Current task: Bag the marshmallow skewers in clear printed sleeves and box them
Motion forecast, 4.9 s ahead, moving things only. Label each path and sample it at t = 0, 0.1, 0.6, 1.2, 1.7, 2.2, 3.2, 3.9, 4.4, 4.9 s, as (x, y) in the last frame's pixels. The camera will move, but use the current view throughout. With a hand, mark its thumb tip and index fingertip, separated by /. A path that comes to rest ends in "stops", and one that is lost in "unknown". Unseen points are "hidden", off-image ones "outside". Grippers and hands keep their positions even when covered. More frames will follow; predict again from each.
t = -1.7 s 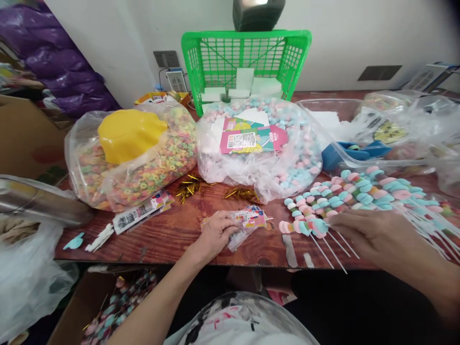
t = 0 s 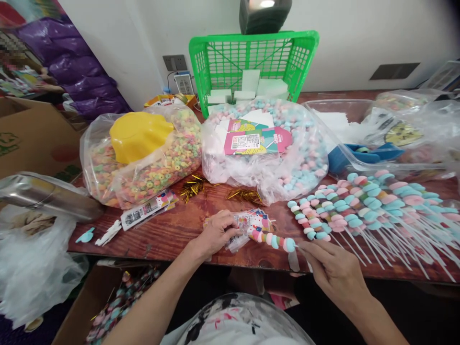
pastel marshmallow skewer: (273, 240) (271, 238) (261, 232) (264, 243) (264, 250) (258, 251) (265, 253) (265, 272) (260, 240) (267, 258)
clear printed sleeve: (241, 233) (240, 233) (243, 232) (256, 246) (259, 250) (254, 252) (260, 255) (264, 274) (258, 242) (269, 268)
left hand: (242, 230)/(238, 233) (243, 232)/(238, 234) (247, 236)/(250, 220) (274, 276)/(264, 255) (275, 274)/(265, 253) (270, 266)/(262, 255) (286, 288)/(276, 267) (286, 258)/(281, 257) (259, 228)/(262, 231) (263, 240)/(266, 256)
right hand: (308, 249)/(299, 245) (306, 243)/(294, 242) (296, 239)/(283, 235) (289, 244)/(277, 239) (290, 252)/(281, 257) (285, 253)/(277, 258) (290, 249)/(287, 259) (289, 242)/(285, 250) (274, 229)/(274, 224) (263, 238)/(264, 240)

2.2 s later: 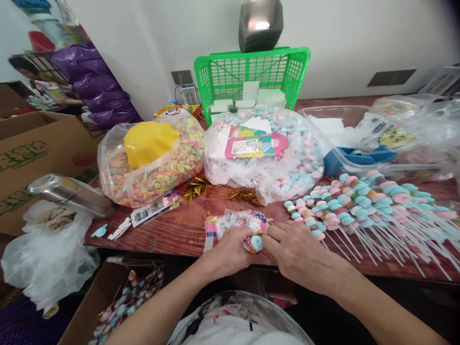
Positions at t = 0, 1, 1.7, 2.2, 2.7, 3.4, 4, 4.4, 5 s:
pastel marshmallow skewer: (254, 243) (259, 245) (257, 259) (253, 231) (259, 247) (232, 273) (231, 275) (211, 262) (187, 247)
clear printed sleeve: (250, 244) (254, 246) (256, 261) (252, 233) (261, 255) (226, 280) (226, 280) (207, 268) (185, 253)
left hand: (265, 258)/(258, 249) (276, 275)/(270, 258) (275, 246)/(274, 248) (252, 220)/(256, 224) (256, 230)/(260, 246) (252, 252)/(249, 266) (253, 263)/(248, 272) (248, 267)/(247, 274) (189, 230)/(196, 237)
right hand: (277, 245)/(269, 249) (281, 241)/(278, 249) (279, 232)/(276, 240) (266, 222)/(266, 217) (256, 229)/(257, 231) (261, 250)/(249, 251) (265, 258)/(248, 254) (253, 254)/(255, 268) (234, 196)/(234, 202)

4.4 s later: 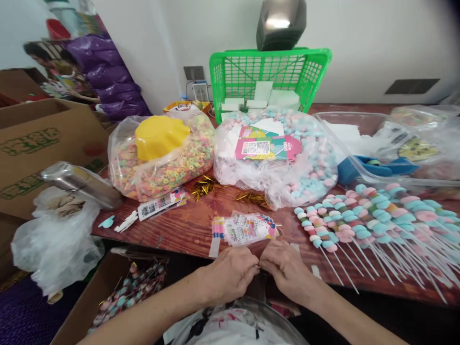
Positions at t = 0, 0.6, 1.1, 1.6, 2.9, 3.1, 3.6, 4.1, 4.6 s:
pastel marshmallow skewer: (219, 265) (194, 247) (219, 240) (239, 235) (244, 231) (250, 232) (242, 288) (238, 307) (262, 226)
clear printed sleeve: (215, 270) (192, 253) (217, 247) (237, 236) (242, 232) (249, 233) (237, 289) (235, 305) (262, 226)
gold twist tie: hidden hidden (252, 195) (248, 226) (250, 224) (256, 224) hidden hidden hidden
left hand: (256, 272)/(255, 280) (197, 230)/(203, 237) (229, 223)/(232, 226) (245, 228)/(252, 231) (249, 228)/(250, 239) (255, 230)/(255, 242) (265, 282)/(259, 287) (264, 317)/(257, 321) (262, 253)/(274, 250)
right hand: (261, 259)/(263, 273) (242, 197)/(242, 203) (253, 199)/(253, 204) (264, 234)/(254, 234) (259, 236)/(251, 234) (258, 236)/(256, 243) (277, 279)/(268, 285) (272, 315)/(260, 311) (265, 238)/(263, 241)

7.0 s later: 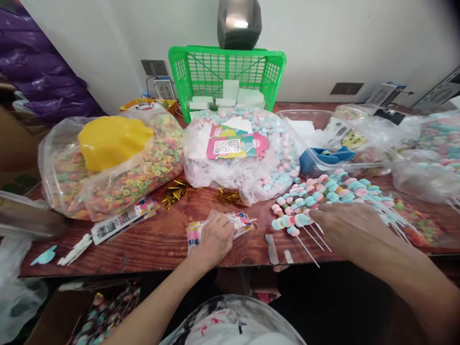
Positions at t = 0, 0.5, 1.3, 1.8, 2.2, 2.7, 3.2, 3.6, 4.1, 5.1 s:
pastel marshmallow skewer: (293, 221) (290, 224) (286, 228) (287, 227) (288, 228) (283, 232) (275, 235) (268, 239) (271, 240) (260, 237)
left hand: (234, 228)/(233, 234) (231, 224)/(233, 232) (232, 232)/(232, 234) (233, 238)/(235, 234) (230, 234)/(228, 238) (230, 229)/(231, 233) (229, 228)/(231, 234) (230, 231)/(231, 236) (230, 228)/(230, 236) (241, 247)/(242, 226)
right hand: (326, 221)/(318, 226) (306, 205)/(303, 212) (300, 220)/(293, 226) (309, 221)/(303, 226) (312, 224)/(301, 226) (316, 241)/(310, 239) (308, 250)/(301, 246) (298, 250)/(292, 248) (300, 259)/(295, 254) (294, 250)/(281, 245)

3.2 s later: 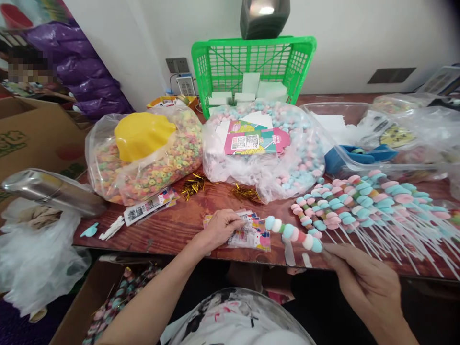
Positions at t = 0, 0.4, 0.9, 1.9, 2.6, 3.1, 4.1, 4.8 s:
pastel marshmallow skewer: (293, 234) (285, 237) (288, 239) (277, 235) (260, 242) (245, 235) (228, 270) (213, 267)
clear printed sleeve: (244, 231) (243, 232) (243, 231) (248, 231) (258, 243) (244, 240) (225, 274) (210, 270)
left hand: (244, 222)/(245, 228) (244, 225)/(245, 230) (245, 222)/(244, 230) (256, 242)/(257, 222) (281, 266)/(280, 254) (253, 210)/(256, 213) (257, 250)/(249, 263) (235, 252)/(233, 263)
right hand: (331, 254)/(323, 248) (318, 252)/(312, 249) (320, 261)/(314, 255) (314, 252)/(299, 244) (274, 245)/(268, 249) (269, 217)/(262, 207) (266, 243)/(245, 242) (245, 247)/(232, 245)

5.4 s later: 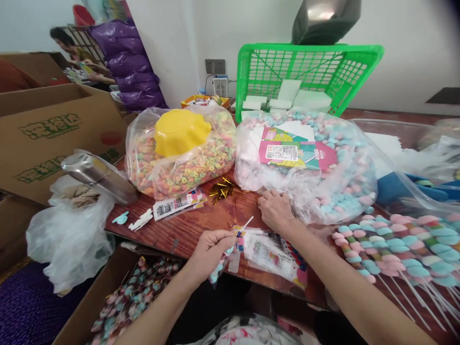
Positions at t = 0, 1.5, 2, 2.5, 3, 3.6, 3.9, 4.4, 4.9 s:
pastel marshmallow skewer: (223, 259) (266, 257) (276, 269) (283, 331) (297, 234) (331, 233) (311, 297) (320, 307) hidden
clear printed sleeve: (221, 264) (264, 259) (273, 271) (279, 332) (295, 235) (332, 231) (312, 304) (326, 313) hidden
gold twist tie: hidden (268, 232) (290, 245) (319, 342) hidden hidden hidden hidden hidden
left hand: (240, 237)/(240, 247) (279, 240)/(276, 251) (298, 260)/(295, 270) (312, 334)/(309, 337) (301, 266)/(310, 260) (313, 260)/(325, 282) (283, 208)/(311, 242) (282, 269)/(299, 264) (198, 288)/(202, 285)
right hand: (261, 206)/(259, 210) (292, 252)/(286, 239) (294, 265)/(295, 270) outside/(317, 334) (326, 240)/(319, 247) (346, 237)/(338, 243) (319, 263)/(313, 273) (284, 260)/(280, 273) (307, 268)/(301, 271)

